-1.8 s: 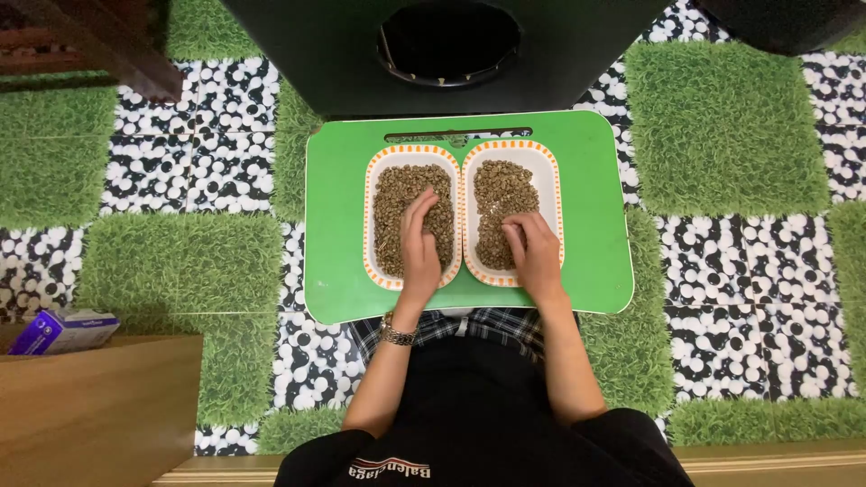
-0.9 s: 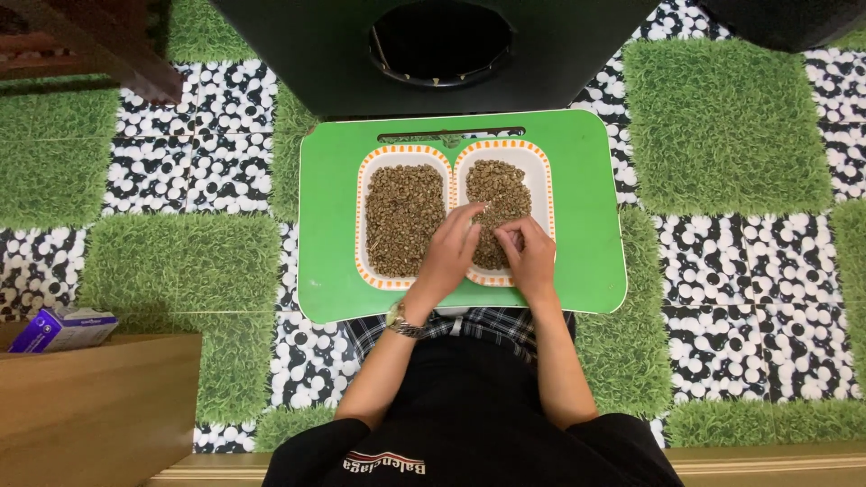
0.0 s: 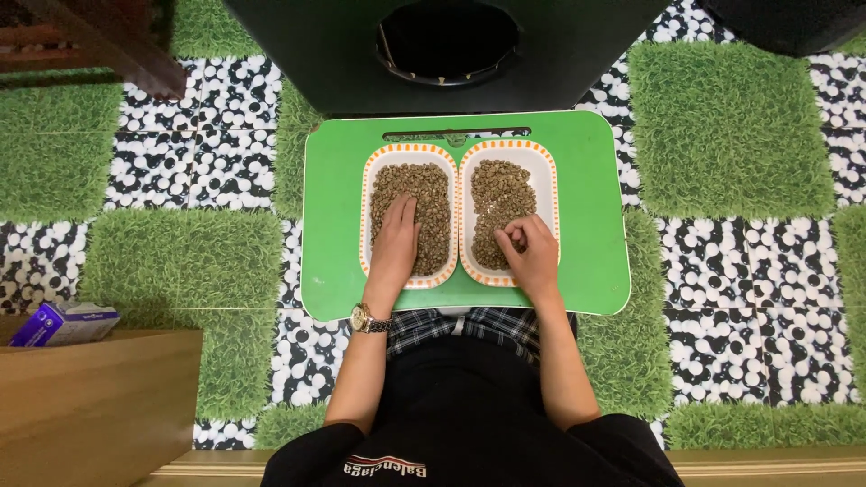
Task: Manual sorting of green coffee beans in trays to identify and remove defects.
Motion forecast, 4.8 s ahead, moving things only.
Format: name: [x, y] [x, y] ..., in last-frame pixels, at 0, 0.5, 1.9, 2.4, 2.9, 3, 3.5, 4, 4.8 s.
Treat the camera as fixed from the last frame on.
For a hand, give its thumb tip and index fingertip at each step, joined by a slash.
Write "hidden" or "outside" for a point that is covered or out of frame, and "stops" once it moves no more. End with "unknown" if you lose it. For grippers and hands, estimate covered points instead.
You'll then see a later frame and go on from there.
green coffee bean: hidden hidden hidden hidden hidden hidden [441, 233] [494, 242] [493, 241]
left hand: [418, 226]/[414, 200] [421, 220]/[419, 199] [406, 209]/[420, 196] [410, 214]/[418, 204] [418, 216]/[418, 213] [421, 217]/[421, 214] [440, 238]/[444, 234] [488, 241]/[494, 240] [483, 244]/[490, 240]

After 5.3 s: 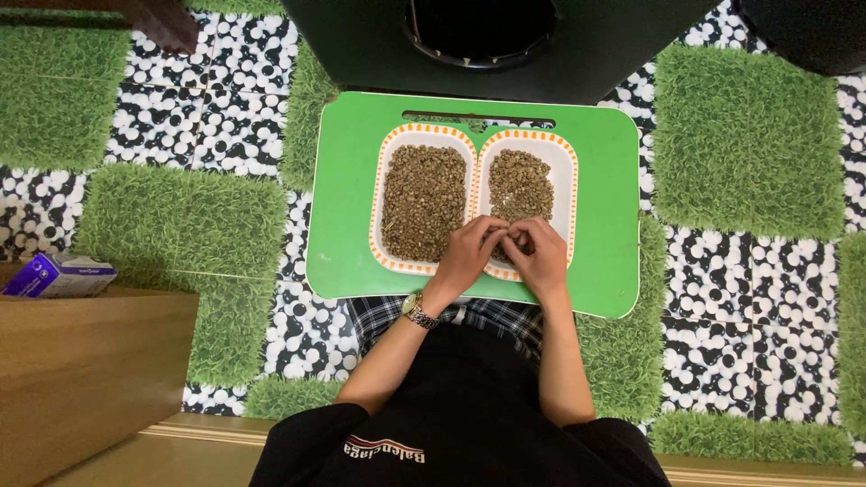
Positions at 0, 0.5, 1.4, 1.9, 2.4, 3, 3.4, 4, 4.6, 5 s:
left hand: [501, 229]/[508, 225] [500, 231]/[508, 227] [500, 231]/[509, 226] [498, 231]/[506, 227] [500, 231]/[511, 227] [500, 237]/[510, 231] [502, 240]/[509, 235] [511, 242]/[503, 245] [500, 234]/[507, 230] [408, 188]/[409, 174]

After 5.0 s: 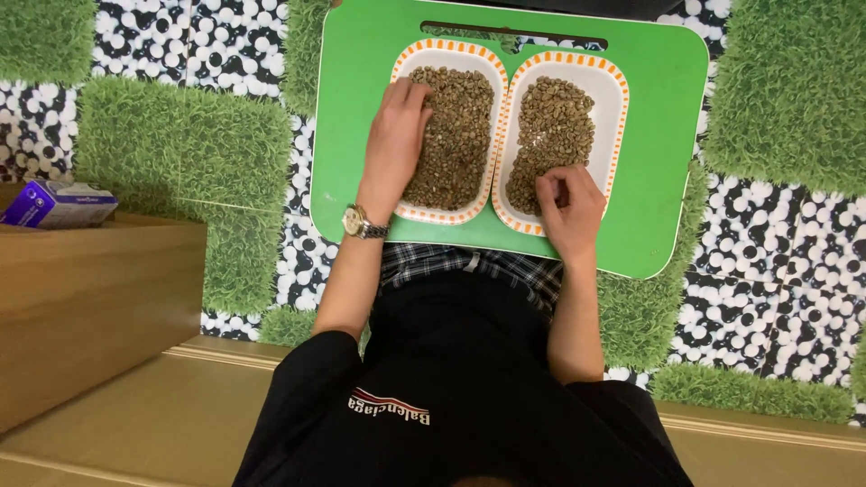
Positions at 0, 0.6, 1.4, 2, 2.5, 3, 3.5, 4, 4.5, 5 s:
green coffee bean: hidden hidden [501, 166] [539, 180] [539, 180] [540, 182] [542, 183] [543, 180] hidden hidden
left hand: [425, 112]/[428, 94] [431, 108]/[433, 105] [499, 173]/[504, 165] [533, 185]/[543, 180] [529, 184]/[540, 183] [528, 189]/[537, 188] [526, 189]/[539, 182] [523, 195]/[548, 179] [513, 167]/[530, 158] [434, 121]/[444, 102]

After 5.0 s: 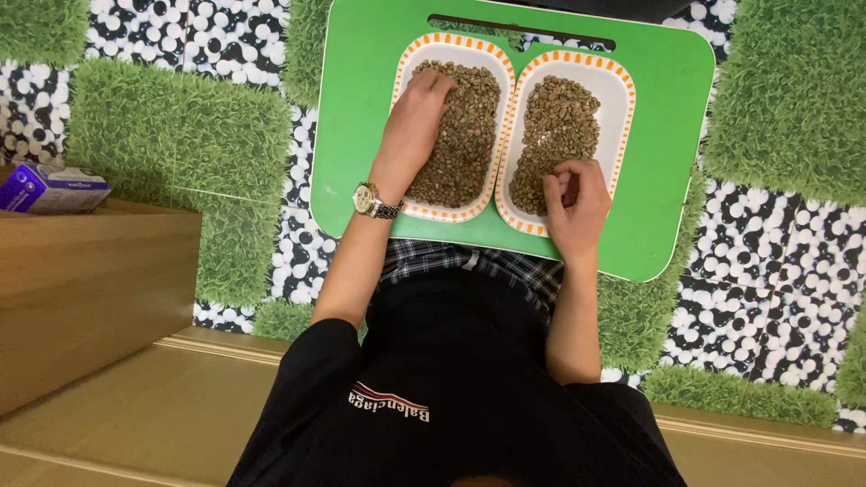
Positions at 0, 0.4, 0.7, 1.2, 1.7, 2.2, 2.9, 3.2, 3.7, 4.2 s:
green coffee bean: hidden hidden hidden hidden hidden hidden hidden [470, 91] [476, 94] [553, 170]
left hand: [440, 107]/[452, 87] [437, 108]/[454, 91] [447, 104]/[455, 95] [445, 114]/[448, 106] [454, 115]/[455, 110] [451, 113]/[463, 96] [448, 108]/[469, 105] [449, 106]/[468, 104] [442, 116]/[474, 103] [521, 174]/[547, 176]
right hand: [550, 178]/[559, 173] [548, 179]/[556, 173] [546, 179]/[554, 174] [547, 181]/[554, 176] [545, 182]/[551, 178] [546, 180]/[550, 177] [543, 182]/[549, 178] stops

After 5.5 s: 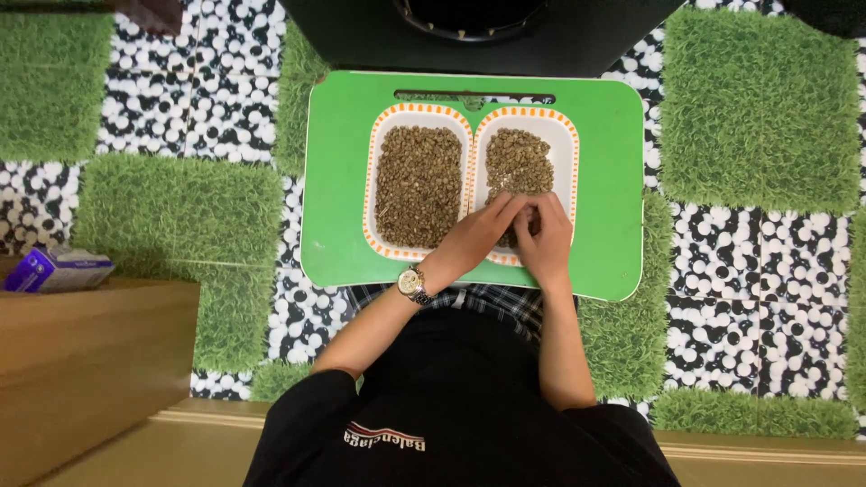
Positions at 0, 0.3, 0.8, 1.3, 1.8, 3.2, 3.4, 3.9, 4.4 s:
green coffee bean: hidden hidden hidden hidden hidden [425, 163] [426, 163] [426, 156] [440, 183]
left hand: [500, 212]/[529, 194] [501, 232]/[512, 218] [376, 176]/[387, 150] [404, 151]/[412, 148] [407, 156]/[418, 152] [415, 179]/[429, 163] [417, 180]/[430, 164] [420, 178]/[430, 165] [438, 185]/[440, 183]
right hand: [515, 208]/[520, 208] [513, 212]/[516, 213] [509, 214]/[509, 213] [506, 216]/[507, 215] stops

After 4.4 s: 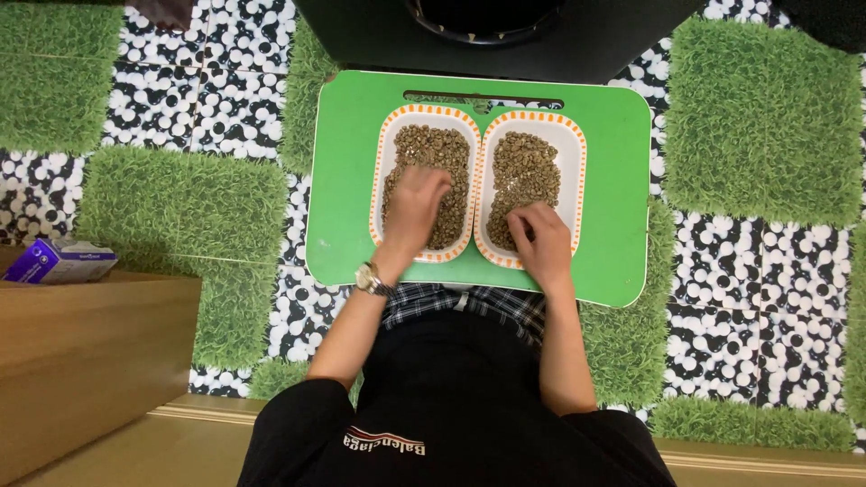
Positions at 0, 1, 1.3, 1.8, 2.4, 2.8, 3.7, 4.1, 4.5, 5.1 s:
green coffee bean: [449, 183] [502, 219] [507, 216] [516, 210] [516, 213] [519, 213] hidden hidden hidden hidden
left hand: [447, 184]/[449, 182] [498, 222]/[502, 222] [497, 221]/[505, 221] [498, 219]/[507, 214] [502, 224]/[509, 225] [506, 223]/[509, 224] [401, 175]/[412, 159] [403, 172]/[412, 164] stops
right hand: [511, 216]/[510, 218] [504, 221]/[506, 222] [511, 217]/[513, 216] [516, 214]/[520, 210] [515, 212]/[523, 215] [514, 211]/[527, 220] stops

